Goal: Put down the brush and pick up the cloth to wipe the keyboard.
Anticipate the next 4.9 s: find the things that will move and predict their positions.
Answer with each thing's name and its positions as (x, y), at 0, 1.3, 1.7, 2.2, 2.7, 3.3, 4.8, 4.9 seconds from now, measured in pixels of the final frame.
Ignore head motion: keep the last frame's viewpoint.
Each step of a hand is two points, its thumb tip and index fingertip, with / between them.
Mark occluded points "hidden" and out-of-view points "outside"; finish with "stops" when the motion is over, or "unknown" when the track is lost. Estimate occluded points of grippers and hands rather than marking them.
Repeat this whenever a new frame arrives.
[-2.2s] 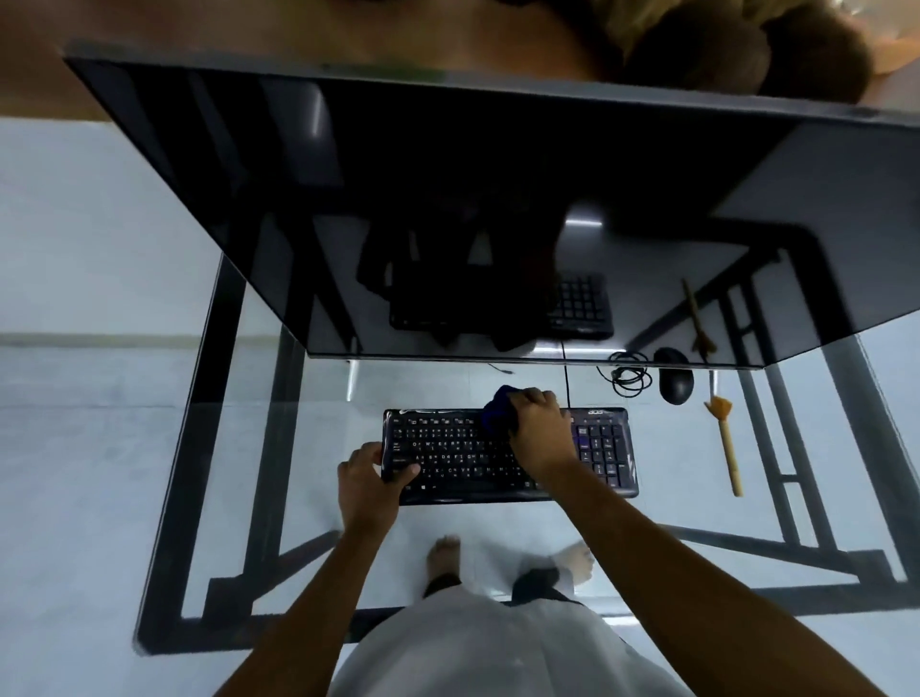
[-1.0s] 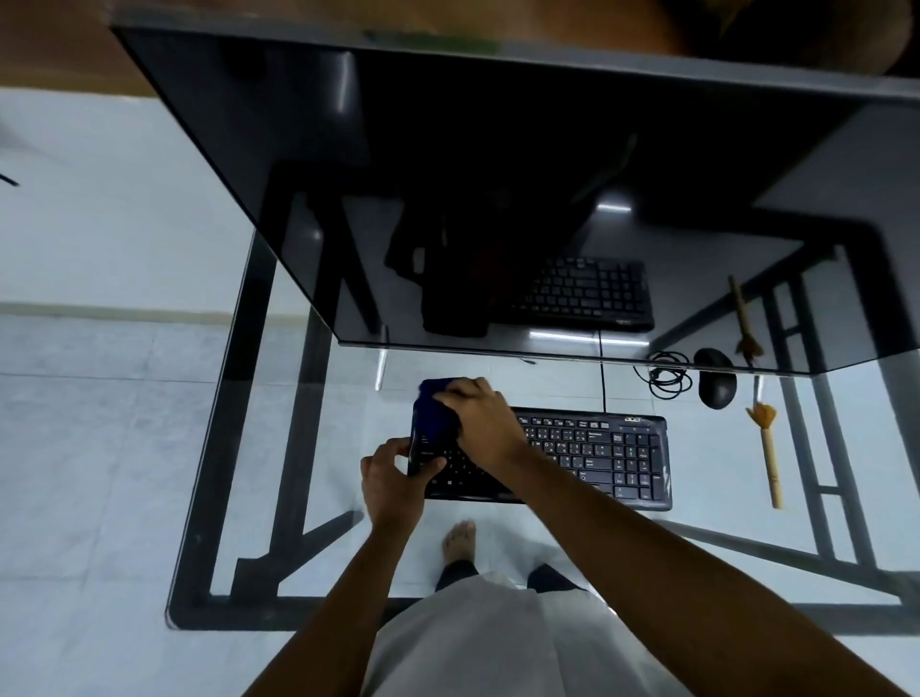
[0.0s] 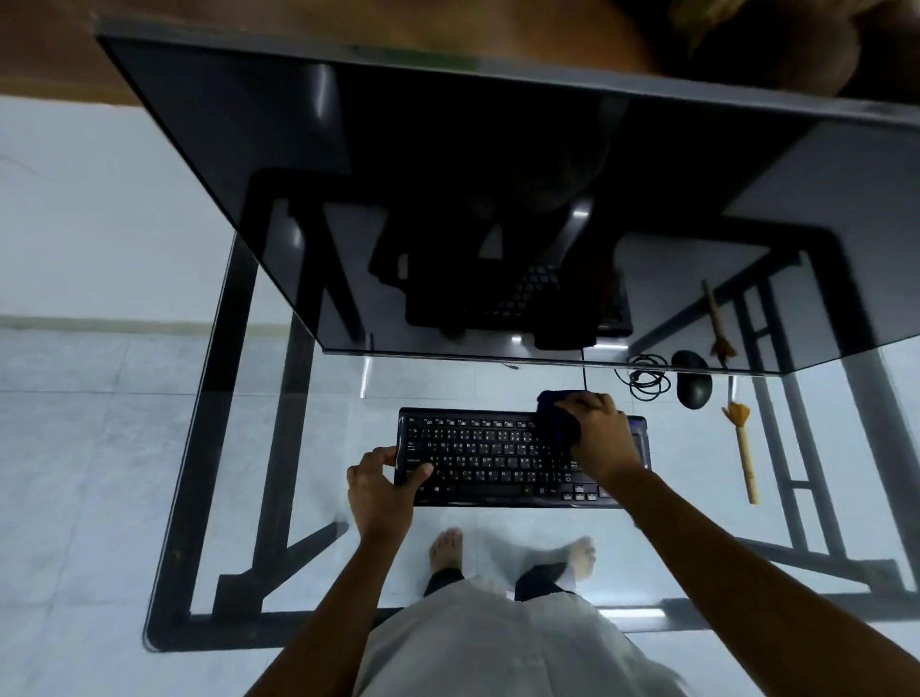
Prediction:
black keyboard: (522, 458) (495, 472) stops
blue cloth: (556, 418) (536, 434) (598, 429) (613, 437) (614, 455) (623, 473) (594, 517) (619, 509)
left hand: (429, 464)/(400, 454) (488, 478)/(473, 417) (488, 479)/(473, 418) (488, 479)/(472, 419) (489, 480)/(475, 418) (489, 478)/(477, 417) (472, 491)/(478, 423) (470, 491)/(479, 423)
right hand: (579, 440)/(561, 401) (567, 460)/(549, 416) (601, 458)/(591, 415) (633, 473)/(620, 425) (631, 483)/(623, 437) (639, 501)/(635, 454) (588, 543)/(606, 511) (611, 538)/(632, 510)

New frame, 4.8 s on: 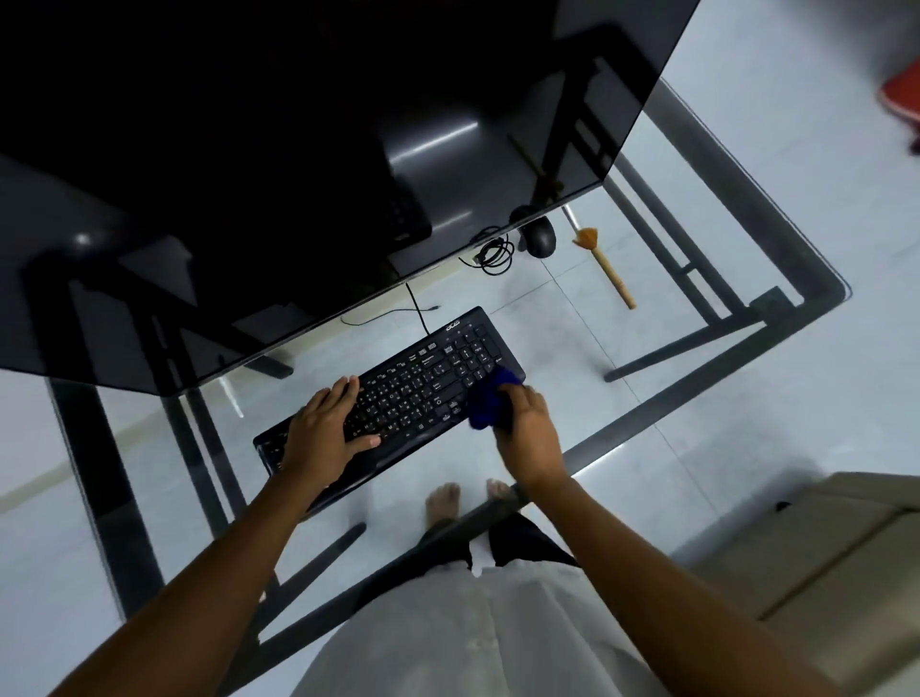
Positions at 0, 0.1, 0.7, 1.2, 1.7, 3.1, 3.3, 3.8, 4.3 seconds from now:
black keyboard: (394, 410) (394, 409) (392, 411) (392, 414) (391, 414) (428, 386) stops
blue cloth: (490, 400) (510, 381) (499, 387) (508, 383) (468, 416) (427, 460) (482, 409) (475, 400) (462, 414)
left hand: (378, 440)/(353, 379) (376, 441)/(354, 379) (373, 441)/(352, 378) (368, 448)/(354, 378) (365, 446)/(355, 379) (395, 411)/(393, 352) stops
right hand: (496, 424)/(499, 389) (515, 408)/(522, 375) (488, 418)/(499, 391) (508, 411)/(521, 380) (477, 439)/(486, 405) (434, 480)/(449, 434) (473, 443)/(486, 405) (477, 429)/(486, 392) (472, 437)/(477, 400)

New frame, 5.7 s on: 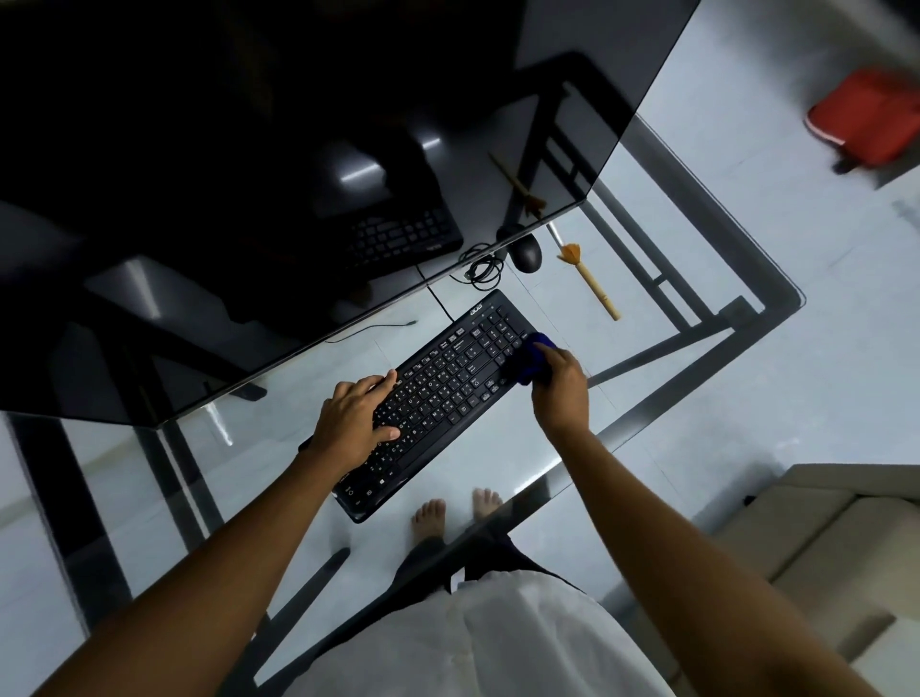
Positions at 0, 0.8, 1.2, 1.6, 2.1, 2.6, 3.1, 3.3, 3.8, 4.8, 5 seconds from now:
blue cloth: (528, 359) (449, 460) (448, 466) (379, 526) (378, 519) (335, 470) (319, 435) (316, 426) (368, 519) (330, 445) (293, 484)
left hand: (398, 428)/(392, 367) (432, 438)/(411, 423) (438, 463)/(417, 461) (367, 520)/(350, 533) (356, 514)/(346, 534) (302, 453)/(293, 469) (280, 413)/(270, 425) (279, 406)/(266, 417) (339, 511)/(329, 524) (295, 425)/(285, 429) (267, 466)/(262, 473)
right hand: (543, 381)/(539, 346) (497, 416)/(465, 376) (470, 436)/(399, 364) (471, 434)/(402, 361) (471, 435)/(401, 362) (469, 435)/(400, 361) (463, 435)/(396, 356) (463, 433)/(397, 356) (469, 437)/(398, 362) (467, 436)/(400, 360) (463, 444)/(398, 366)

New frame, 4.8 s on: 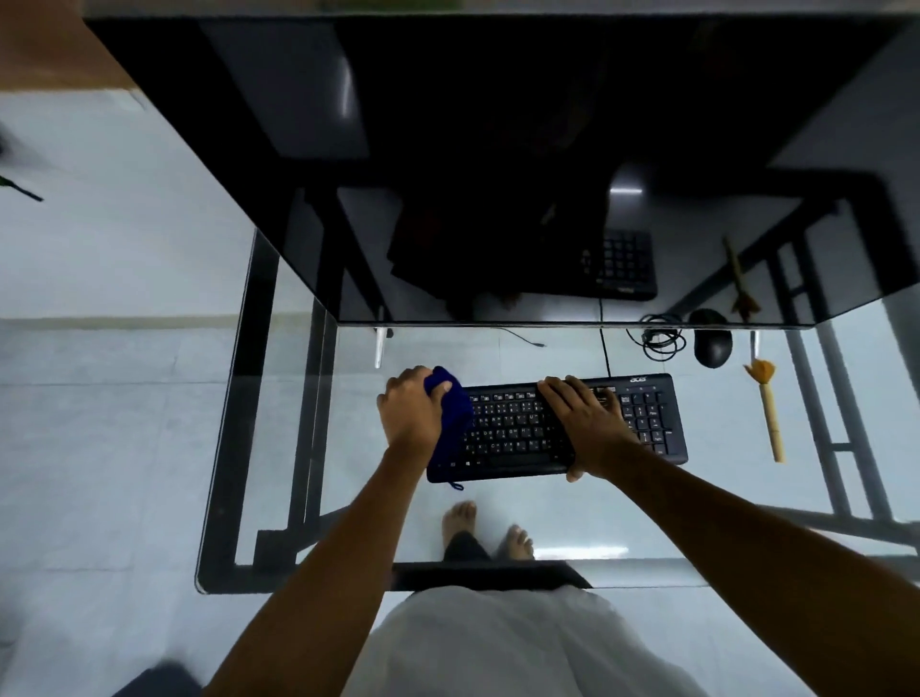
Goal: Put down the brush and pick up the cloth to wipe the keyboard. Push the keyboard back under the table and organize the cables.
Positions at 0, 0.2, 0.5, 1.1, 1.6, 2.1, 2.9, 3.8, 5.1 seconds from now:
black keyboard: (553, 427) (548, 431) (536, 435) (538, 437) (541, 438) (546, 433) (569, 435) (575, 440) (575, 440)
blue cloth: (451, 414) (408, 427) (416, 419) (422, 420) (430, 416) (578, 395) (501, 395) (849, 454) (871, 422)
left hand: (436, 382)/(425, 380) (397, 401)/(389, 403) (429, 415)/(421, 403) (421, 398)/(414, 387) (430, 391)/(423, 384) (630, 399)/(622, 385) (535, 400)/(531, 389) (882, 424)/(906, 431) (699, 376)/(689, 361)
right hand: (568, 478)/(547, 378) (560, 484)/(542, 382) (552, 487)/(537, 385) (552, 489)/(538, 387) (628, 482)/(673, 442) (653, 474)/(661, 433) (660, 472)/(663, 434) (888, 480)/(877, 455) (744, 414)/(748, 408)

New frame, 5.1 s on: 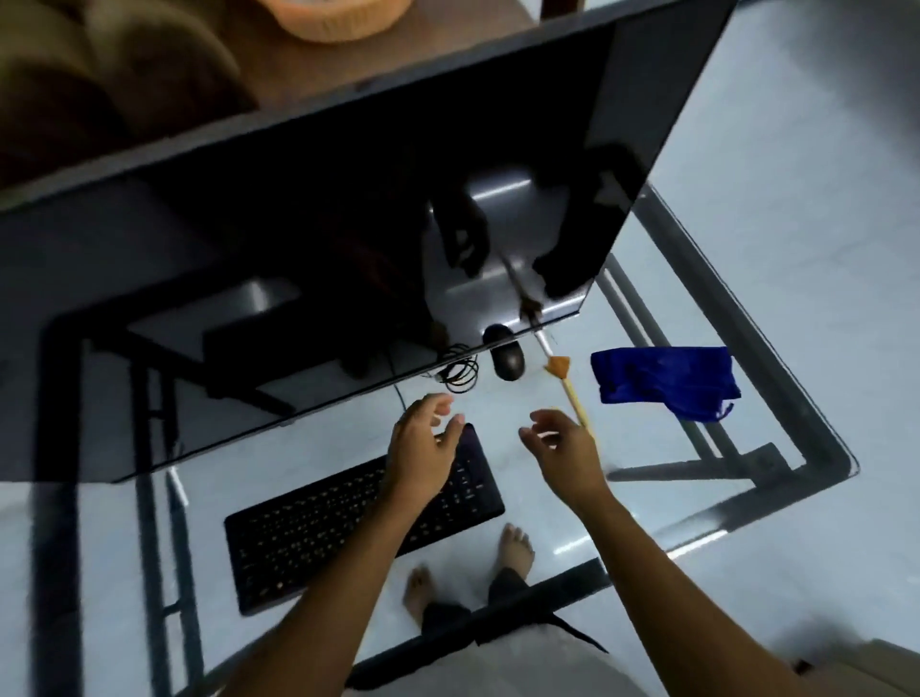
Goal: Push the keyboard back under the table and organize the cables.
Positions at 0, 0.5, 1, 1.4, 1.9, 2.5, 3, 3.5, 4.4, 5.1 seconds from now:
black keyboard: (362, 520) (358, 520) (318, 458) (318, 428) (322, 424) (311, 429) stops
coiled black cable: (457, 374) (457, 374) (457, 374) (457, 374) (457, 374) (458, 373) (387, 457) (390, 498) (526, 476) (471, 390)
left hand: (460, 415)/(452, 401) (300, 608)/(247, 586) (237, 544)/(201, 528) (230, 497)/(178, 489) (232, 494)/(174, 488) (312, 487)/(289, 464) (349, 478)/(354, 453) (372, 504)/(366, 489) (513, 481)/(513, 461) (466, 392)/(467, 407)
right hand: (525, 430)/(533, 419) (474, 506)/(484, 483) (420, 453)/(430, 427) (409, 420)/(413, 392) (440, 402)/(438, 387) (463, 402)/(463, 387) (402, 443)/(408, 461) (399, 468)/(410, 513) (553, 467)/(552, 468) (508, 396)/(526, 385)

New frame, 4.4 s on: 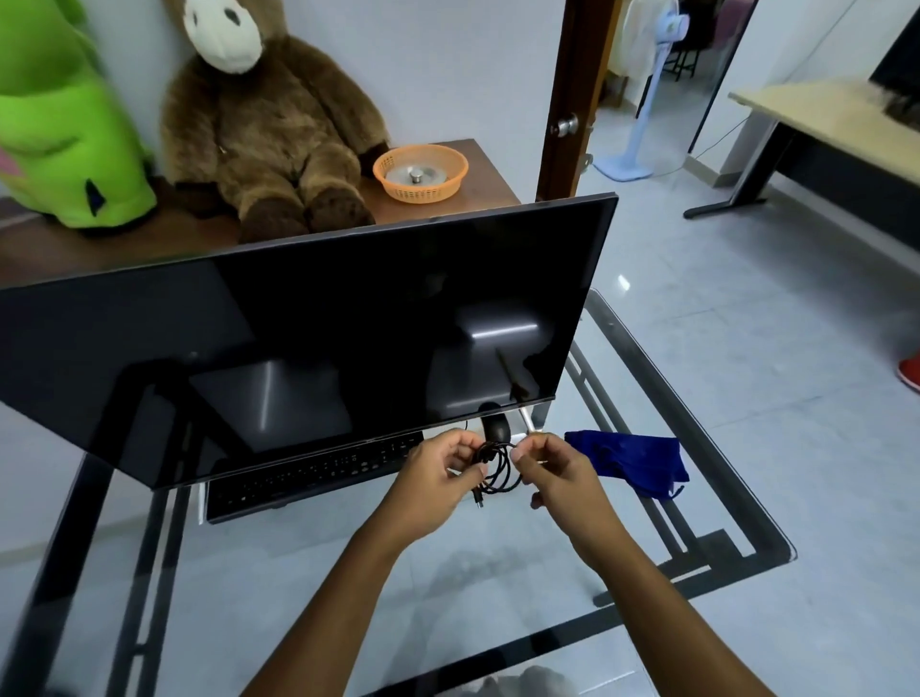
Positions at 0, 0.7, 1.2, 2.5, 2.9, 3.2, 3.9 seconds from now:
wooden-handled brush: (551, 469) (551, 469) (551, 469) (653, 484) (665, 467) (726, 419) (639, 455)
coiled black cable: (496, 467) (463, 445) (465, 430) stops
left hand: (486, 465)/(488, 450) (459, 446)/(458, 458) (464, 427)/(459, 442) (591, 432)/(591, 437) (636, 410)/(622, 418) (638, 388)/(631, 385) (593, 417)/(588, 414)
right hand: (514, 454)/(515, 459) (492, 450)/(508, 446) (500, 428)/(507, 422) (629, 476)/(653, 492) (652, 476)/(664, 478) (706, 423)/(713, 429) (636, 470)/(648, 451)

